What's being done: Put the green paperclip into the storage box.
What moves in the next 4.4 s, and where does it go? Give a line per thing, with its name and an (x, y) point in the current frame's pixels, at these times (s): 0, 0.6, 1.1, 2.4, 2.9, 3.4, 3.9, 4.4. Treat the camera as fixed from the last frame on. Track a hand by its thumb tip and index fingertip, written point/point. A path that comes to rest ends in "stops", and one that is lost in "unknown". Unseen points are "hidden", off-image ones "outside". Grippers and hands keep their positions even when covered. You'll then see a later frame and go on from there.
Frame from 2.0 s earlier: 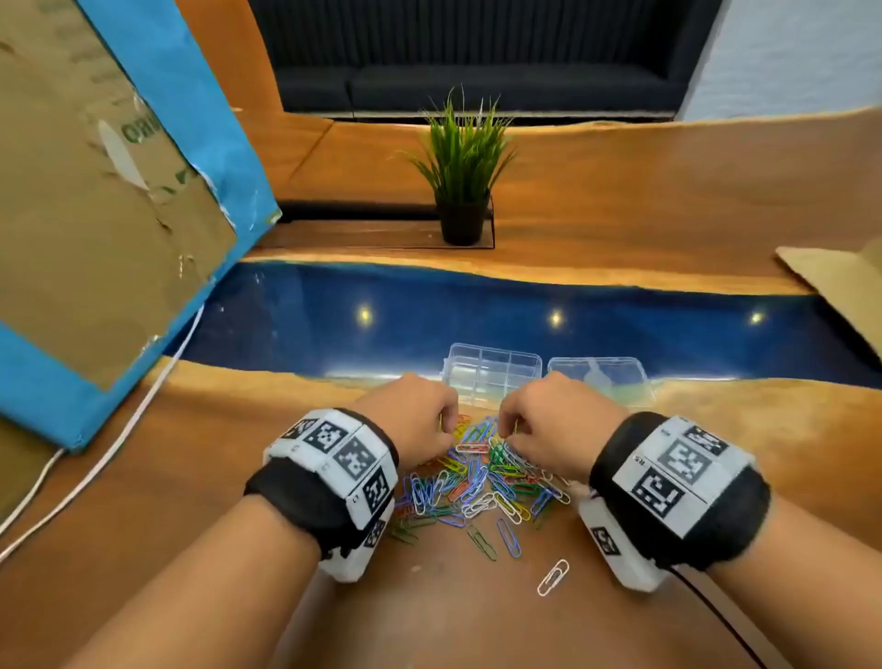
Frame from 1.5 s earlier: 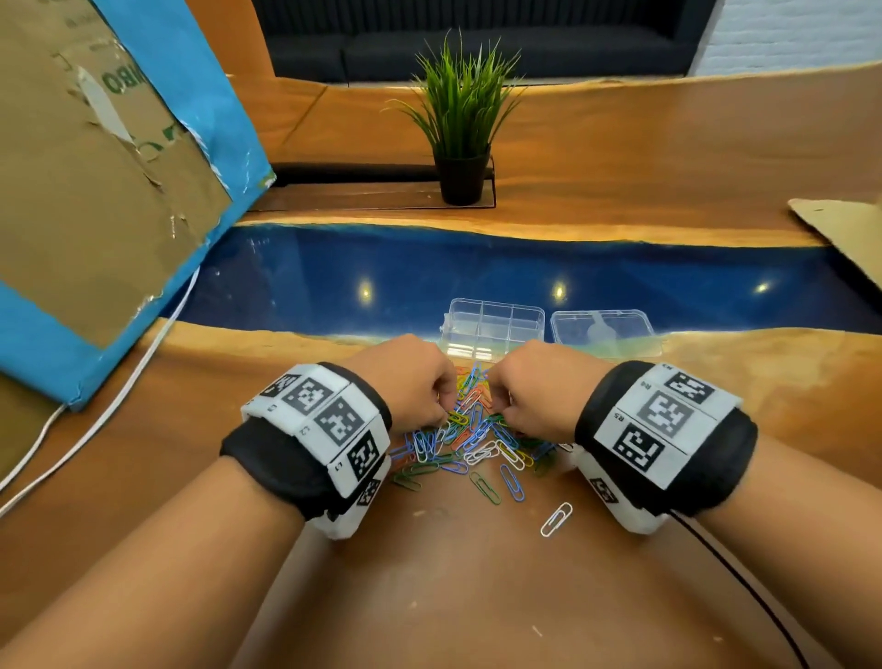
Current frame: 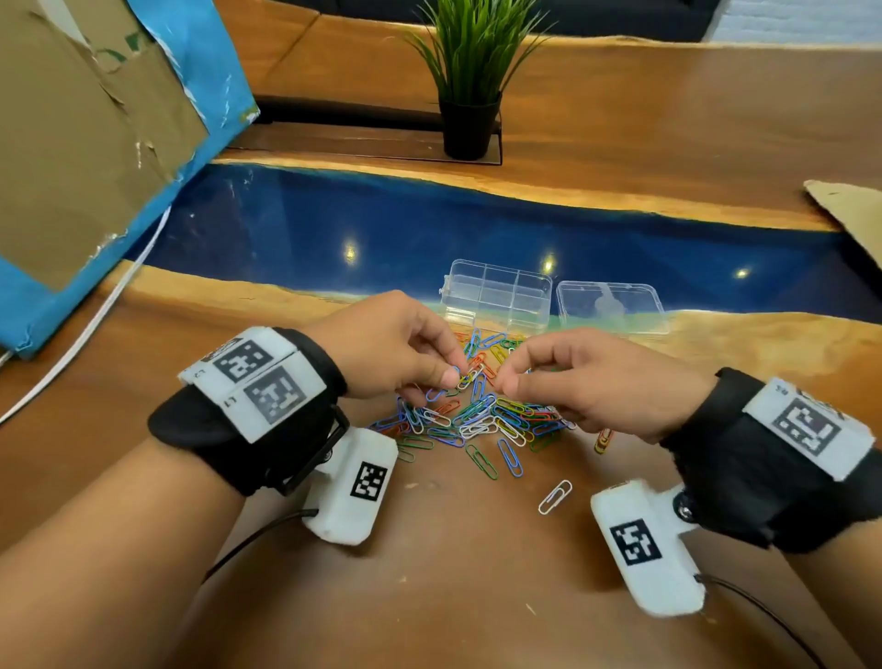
bunch of green paperclips: (550, 373) (545, 402) (541, 426) hidden hidden (559, 297) (565, 295) (529, 321)
left hand: (458, 379)/(467, 371) (446, 381)/(443, 376) (456, 406)/(442, 391) (422, 375)/(428, 367) (412, 442)/(410, 440) (430, 393)/(423, 388) (557, 265)/(563, 279) (550, 261)/(559, 275)
right hand: (495, 380)/(498, 393) (464, 385)/(462, 392) (497, 414)/(465, 391) (475, 439)/(478, 430) (466, 440)/(492, 441) (565, 294)/(538, 286) (574, 273)/(550, 279) (578, 272)/(560, 282)

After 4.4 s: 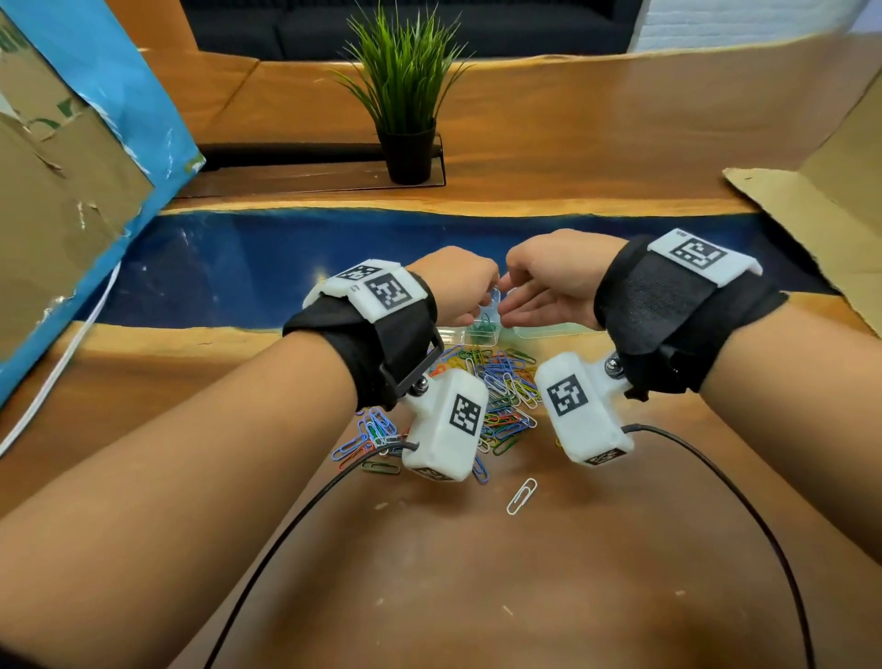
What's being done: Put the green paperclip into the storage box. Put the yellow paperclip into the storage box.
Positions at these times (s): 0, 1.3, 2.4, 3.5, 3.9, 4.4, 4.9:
small bunch of yellow paperclips: hidden hidden (399, 341) hidden hidden hidden (397, 360)
left hand: (491, 271)/(500, 284) (409, 361)/(407, 354) (414, 334)/(418, 336) (425, 369)/(425, 363) (392, 386)/(390, 390) (422, 370)/(420, 368) (414, 340)/(424, 343)
right hand: (518, 278)/(504, 289) (489, 353)/(500, 360) (530, 384)/(553, 379) (532, 363)/(540, 366) (535, 371)/(532, 367) (537, 390)/(550, 385) (552, 326)/(561, 330)

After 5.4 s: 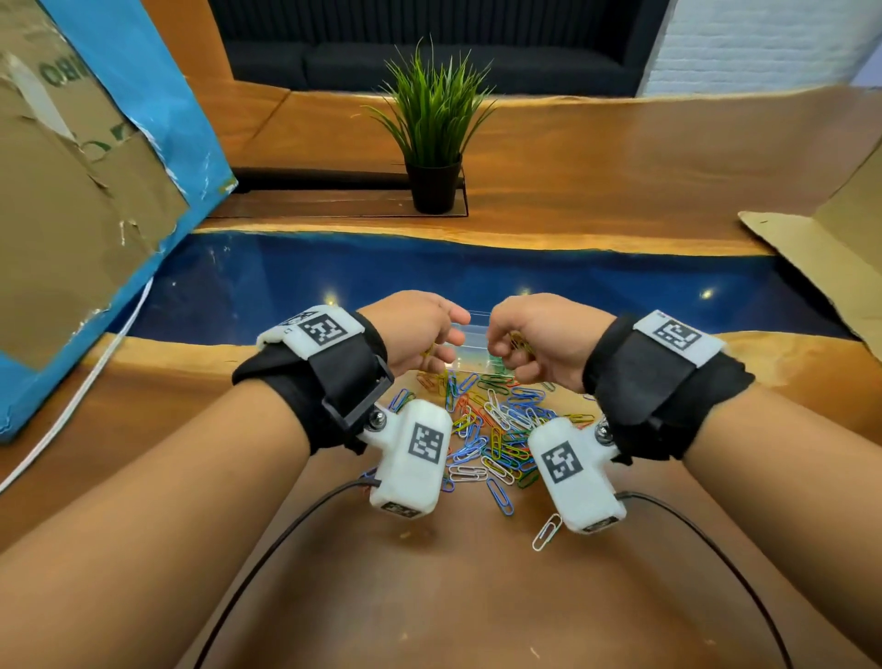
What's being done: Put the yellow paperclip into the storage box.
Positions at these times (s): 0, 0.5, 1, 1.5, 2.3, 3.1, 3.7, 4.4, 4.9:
small bunch of yellow paperclips: (442, 358) (457, 331) hidden hidden hidden hidden hidden hidden hidden
small bunch of yellow paperclips: (517, 341) (493, 332) hidden hidden hidden hidden hidden hidden hidden
bunch of yellow paperclips: hidden hidden hidden hidden (461, 384) (475, 389) (488, 389) (471, 358) (475, 358)
left hand: (432, 337)/(467, 324) (472, 300)/(483, 303) (422, 341)/(426, 356) (417, 363)/(421, 367) (408, 378)/(416, 372) (379, 385)/(375, 391) (376, 431)/(369, 422) (435, 354)/(415, 353) (490, 346)/(488, 336)
right hand: (493, 339)/(500, 332) (471, 301)/(469, 307) (492, 356)/(489, 368) (474, 386)/(489, 377) (471, 378)/(445, 384) (446, 377)/(453, 386) (462, 380)/(457, 380) (480, 319)/(478, 310) (525, 324)/(506, 312)

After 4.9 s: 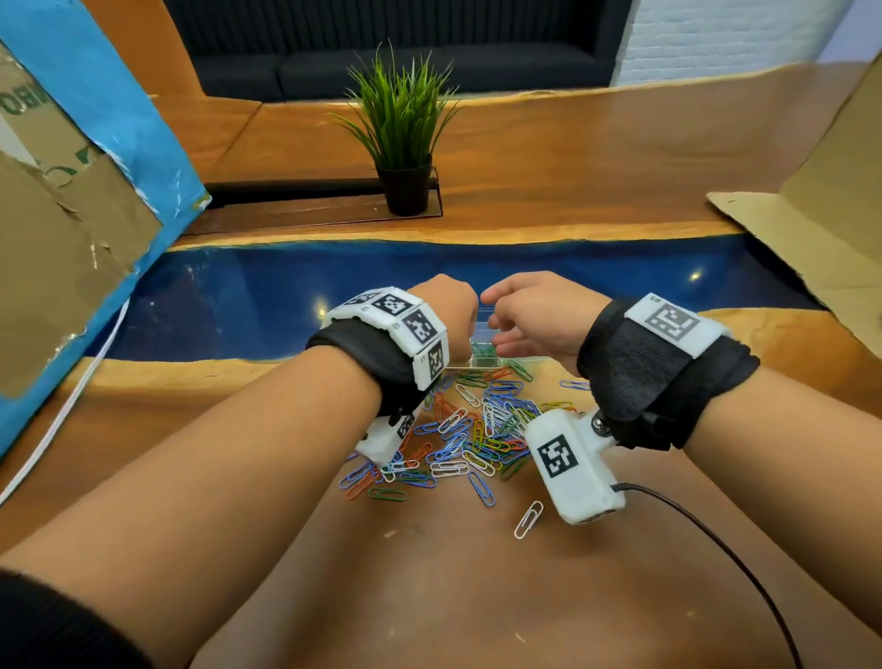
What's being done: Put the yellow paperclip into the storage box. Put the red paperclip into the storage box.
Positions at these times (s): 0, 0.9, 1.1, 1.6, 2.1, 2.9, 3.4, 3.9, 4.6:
left hand: (466, 342)/(465, 332) (423, 384)/(417, 386) (412, 392)/(399, 393) (457, 369)/(457, 373) (448, 374)/(433, 375) (439, 338)/(448, 347) (480, 390)/(451, 391) (455, 415)/(451, 415) (429, 424)/(414, 416)
right hand: (497, 318)/(479, 307) (471, 371)/(484, 373) (470, 388)/(489, 375) (500, 372)/(510, 366) (517, 345)/(515, 361) (502, 379)/(502, 361) (506, 366)/(483, 360) (526, 358)/(490, 377) (492, 397)/(504, 391)

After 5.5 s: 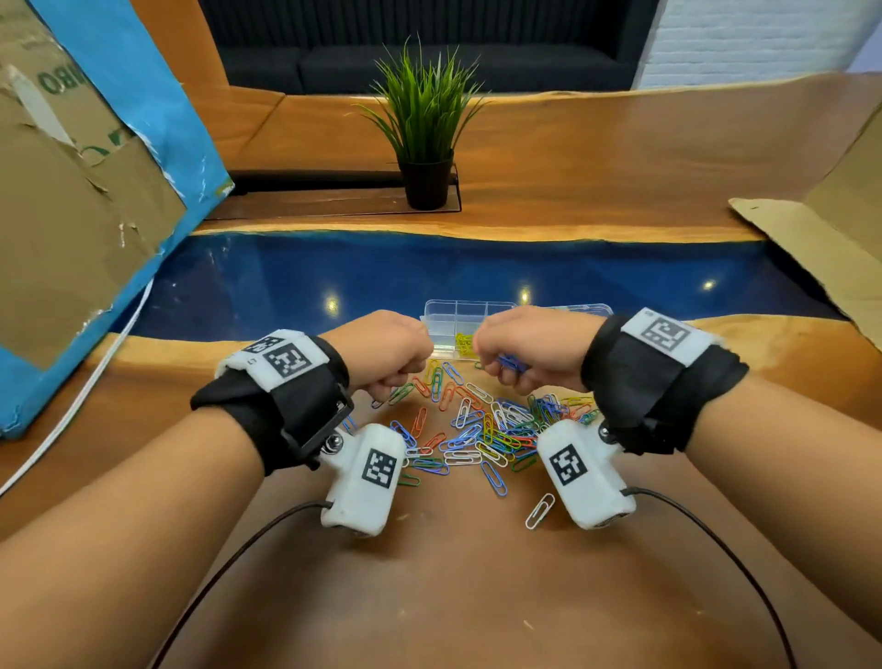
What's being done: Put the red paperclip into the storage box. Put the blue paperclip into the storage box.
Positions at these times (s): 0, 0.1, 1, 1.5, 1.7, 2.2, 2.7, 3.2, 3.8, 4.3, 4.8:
clear plastic storage box: (469, 326) (469, 326) (469, 326) (469, 326) (469, 326) (447, 340) (470, 335) (461, 327) (440, 312) stops
bunch of blue paperclips: (511, 363) hidden hidden hidden (464, 326) (433, 341) (433, 341) (433, 341) (433, 341) hidden hidden
left hand: (414, 359)/(406, 357) (399, 356)/(403, 349) (388, 398)/(377, 391) (396, 343)/(399, 356) (415, 312)/(417, 324) (434, 305)/(448, 319) (443, 307)/(472, 310) (432, 306)/(447, 307) (413, 364)/(416, 365) (406, 366)/(399, 363) (382, 377)/(382, 380)
right hand: (479, 358)/(476, 359) (455, 367)/(454, 378) (455, 382)/(474, 369) (454, 335)/(451, 341) (456, 321)/(446, 326) (446, 317)/(440, 308) (471, 313)/(455, 301) (475, 316)/(465, 295) (448, 373)/(460, 376) (424, 335)/(425, 346) (409, 364)/(405, 355)

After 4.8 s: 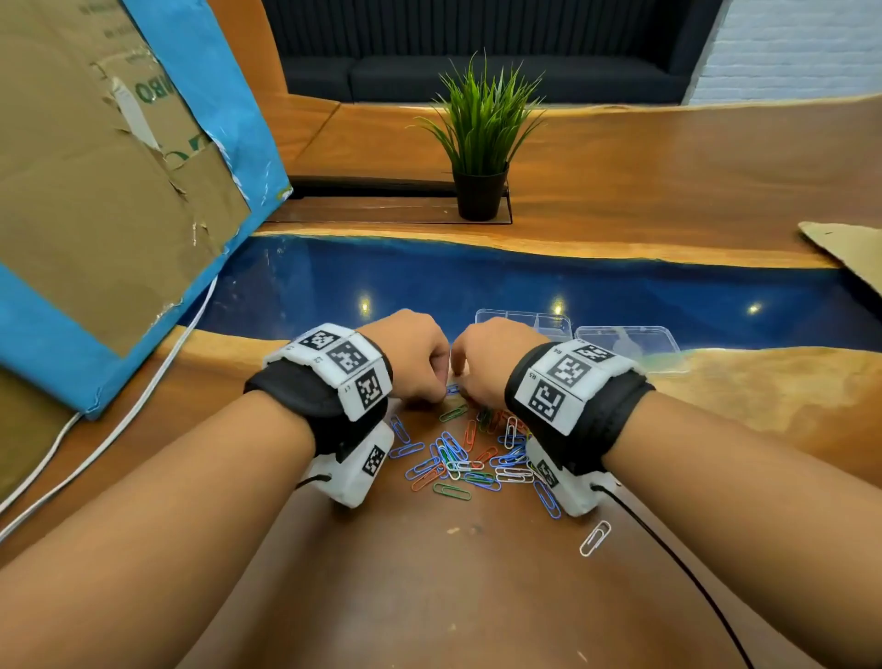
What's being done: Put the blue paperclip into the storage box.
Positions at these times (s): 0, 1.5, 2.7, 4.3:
bunch of blue paperclips: hidden hidden (504, 366) (488, 349)
left hand: (436, 388)/(437, 390) (397, 431)/(392, 428) (424, 383)/(461, 376) (491, 297)/(507, 292)
right hand: (461, 376)/(455, 366) (448, 426)/(465, 421) (480, 355)/(466, 359) (520, 317)/(506, 315)

